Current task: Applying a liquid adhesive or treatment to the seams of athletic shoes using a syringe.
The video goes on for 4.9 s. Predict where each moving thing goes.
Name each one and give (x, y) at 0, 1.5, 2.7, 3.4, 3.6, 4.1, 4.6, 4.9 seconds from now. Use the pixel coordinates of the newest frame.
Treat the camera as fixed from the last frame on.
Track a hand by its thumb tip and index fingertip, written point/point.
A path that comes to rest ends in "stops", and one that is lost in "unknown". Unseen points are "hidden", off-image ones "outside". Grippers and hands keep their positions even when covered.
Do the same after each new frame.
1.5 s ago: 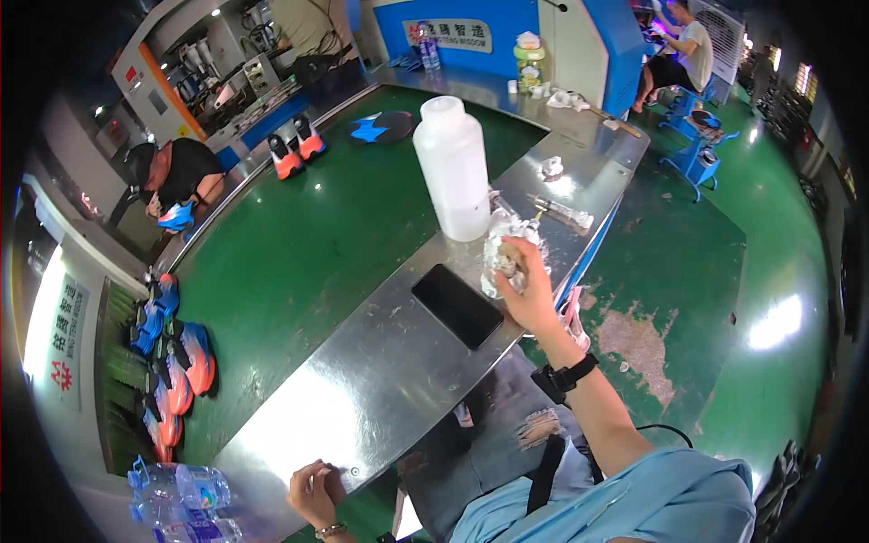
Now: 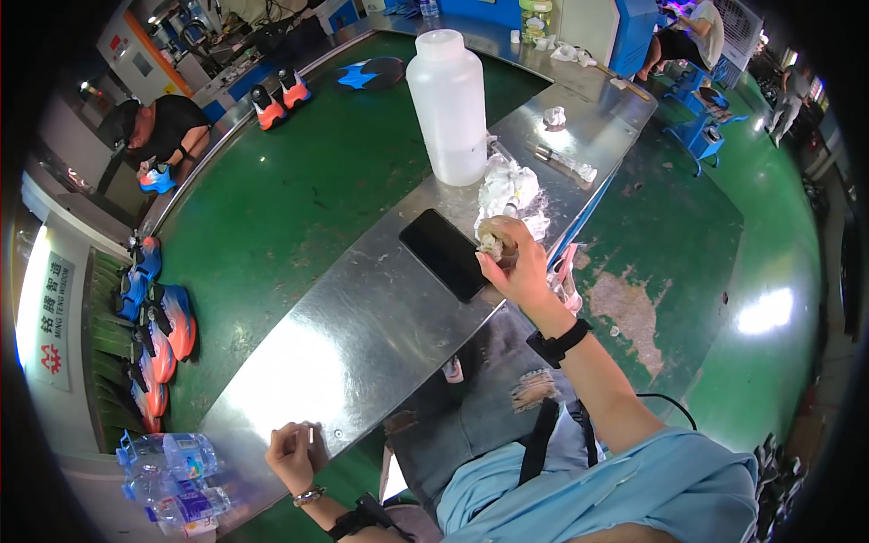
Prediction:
syringe with cloth wad: (500, 238) (497, 238) (495, 239) (504, 246) (495, 259) (518, 255) (527, 266) (514, 249)
left hand: (304, 431)/(300, 432) (297, 427)/(304, 430) (297, 425)/(306, 434) (298, 430)/(301, 435) (303, 433)/(300, 436) (323, 165)/(327, 155) (399, 135)/(397, 107) (375, 106)/(379, 67)
right hand: (478, 255)/(501, 224) (484, 255)/(502, 224) (478, 254)/(500, 224) (484, 264)/(503, 228) (478, 277)/(488, 239) (501, 312)/(516, 256) (519, 297)/(503, 275) (501, 282)/(506, 264)

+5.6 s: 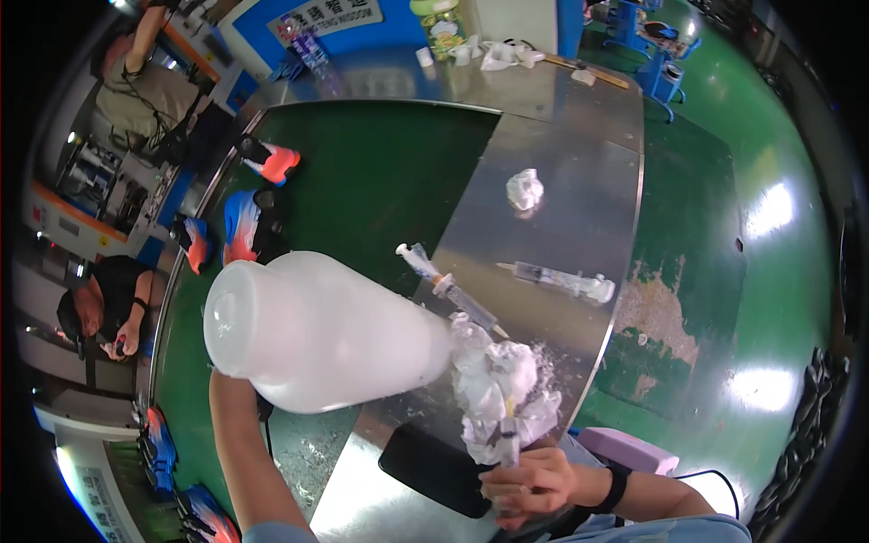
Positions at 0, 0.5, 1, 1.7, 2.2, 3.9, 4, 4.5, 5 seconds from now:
syringe with cloth wad: (509, 455) (499, 472) (526, 435) outside outside outside outside outside outside
coral and blue athletic shoe: (248, 227) (302, 528) outside hidden outside outside outside outside outside
left hand: (244, 289)/(223, 269) outside outside outside outside outside outside outside outside
right hand: (495, 518)/(503, 495) (483, 488)/(487, 470) (533, 444)/(529, 411) unknown

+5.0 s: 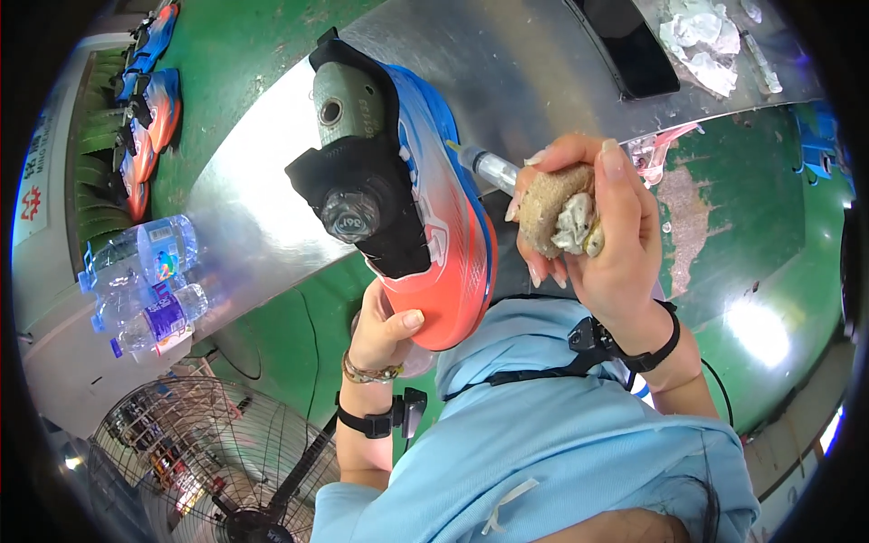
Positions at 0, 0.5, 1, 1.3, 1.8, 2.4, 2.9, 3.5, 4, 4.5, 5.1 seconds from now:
syringe with cloth wad: (523, 187) (642, 245) (662, 287) (678, 277) (648, 269) (662, 279) (738, 204) (734, 97) (505, 81) (513, 78) (488, 83)
coral and blue athletic shoe: (401, 197) (418, 186) (406, 163) (431, 143) (417, 89) (400, 75) (158, 102) stops
left hand: (415, 316)/(425, 277) (524, 296)/(533, 224) (515, 221)/(532, 151) (533, 184)/(546, 116) (516, 94)/(538, 83) (477, 68)/(508, 67) (228, 149)/(198, 145) (298, 209)/(275, 183) (296, 207)/(276, 185) (298, 210)/(280, 189) (290, 223)/(274, 202)
right hand: (613, 153)/(531, 171) (744, 234)/(687, 218) (792, 357)/(720, 317) (787, 388)/(728, 316) (730, 389)/(651, 332) (698, 423)/(658, 382) (776, 241)/(756, 193) (757, 96)/(753, 77) (534, 110)/(514, 69) (501, 118)/(497, 64) (483, 139)/(478, 82)

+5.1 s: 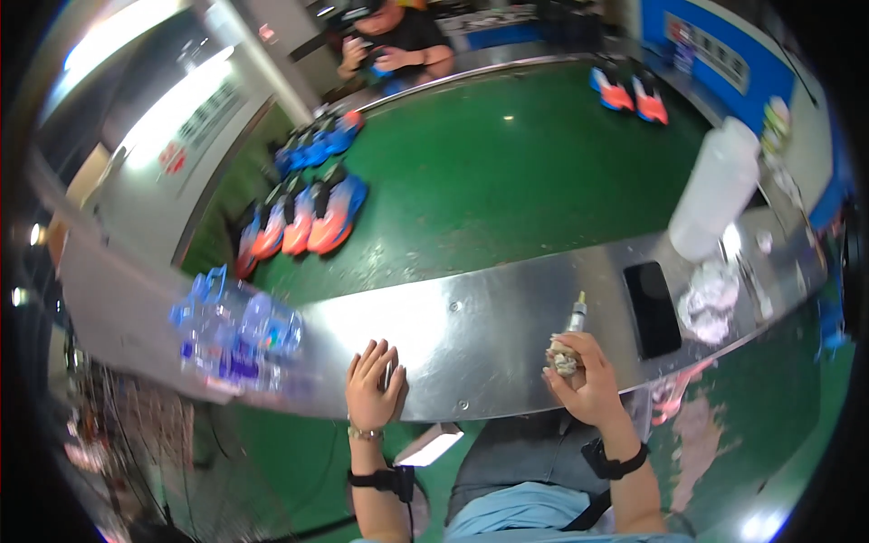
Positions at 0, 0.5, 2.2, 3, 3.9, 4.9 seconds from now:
syringe with cloth wad: (572, 339) (575, 333) (569, 339) (573, 340) (726, 312) (615, 323)
left hand: (399, 373)/(396, 353) (391, 365)/(390, 346) (338, 370)/(291, 382) (385, 365)/(386, 351) (370, 369)/(370, 355) (383, 371)/(383, 359)
right hand: (558, 371)/(567, 338) (552, 373)/(561, 343) (554, 378)/(559, 361) (557, 381)/(563, 363) (727, 318)/(735, 307) (581, 368)/(589, 339)

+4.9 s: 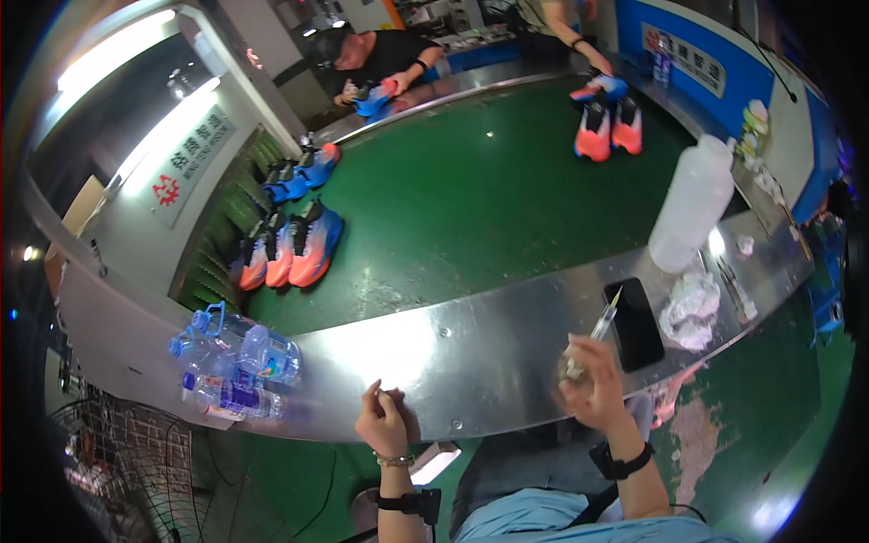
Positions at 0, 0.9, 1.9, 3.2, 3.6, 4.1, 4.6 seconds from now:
syringe with cloth wad: (595, 337) (567, 344) (581, 343) (714, 329) (741, 331) (622, 377) (606, 373)
coral and blue athletic shoe: (593, 132) (593, 132) (593, 132) (438, 410) (522, 371) (507, 384) (498, 376)
left hand: (381, 395)/(380, 383) (384, 391)/(386, 383) (491, 208)/(494, 217) (355, 446)/(357, 435) (460, 356)/(447, 305) (532, 379)/(518, 314) (514, 378)/(492, 298)
right hand: (566, 381)/(572, 353) (551, 389)/(550, 360) (560, 383)/(568, 355) (731, 330)/(731, 313) (776, 335)/(755, 304) (735, 352)/(677, 363) (715, 340)/(655, 360)

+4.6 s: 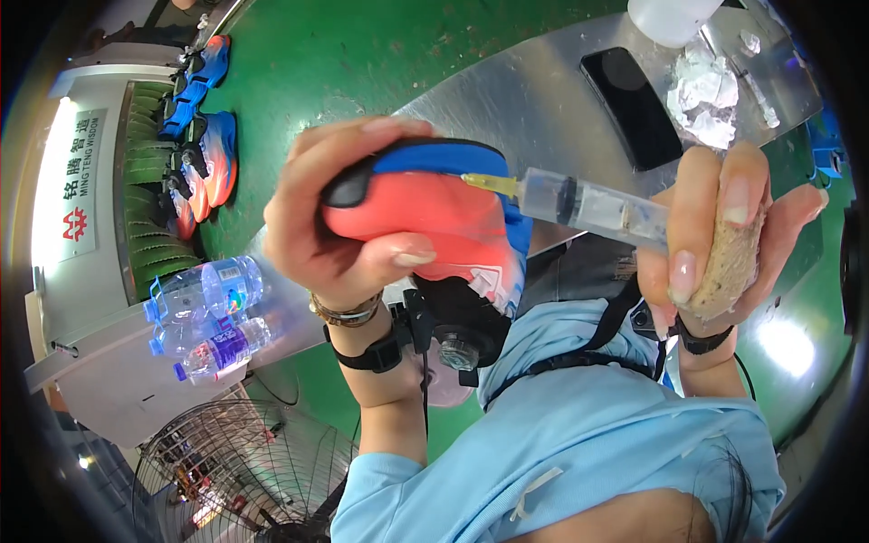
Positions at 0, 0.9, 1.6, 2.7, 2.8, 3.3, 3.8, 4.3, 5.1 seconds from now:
syringe with cloth wad: (631, 220) (542, 251) (561, 253) (520, 226) (522, 232) (545, 271) (625, 283) (627, 253) (652, 224)
coral and blue athletic shoe: (441, 238) (396, 219) (395, 210) (427, 251) (444, 255) (438, 264) (473, 282) (480, 202) (415, 116)
left hand: (456, 252)/(368, 122) (277, 203)/(284, 155) (268, 166)/(281, 143) (404, 332)/(408, 316) (444, 342)/(443, 315) (472, 335)/(482, 298) (524, 254)/(545, 198) (520, 179)/(532, 143) (461, 131)/(498, 128)
right hand: (818, 195)/(733, 212) (609, 220)/(542, 247) (621, 232)/(565, 250) (567, 192)/(517, 198) (570, 196)/(522, 196) (604, 233)/(555, 232) (720, 290)/(654, 274) (701, 290)/(636, 268) (696, 303)/(650, 264)

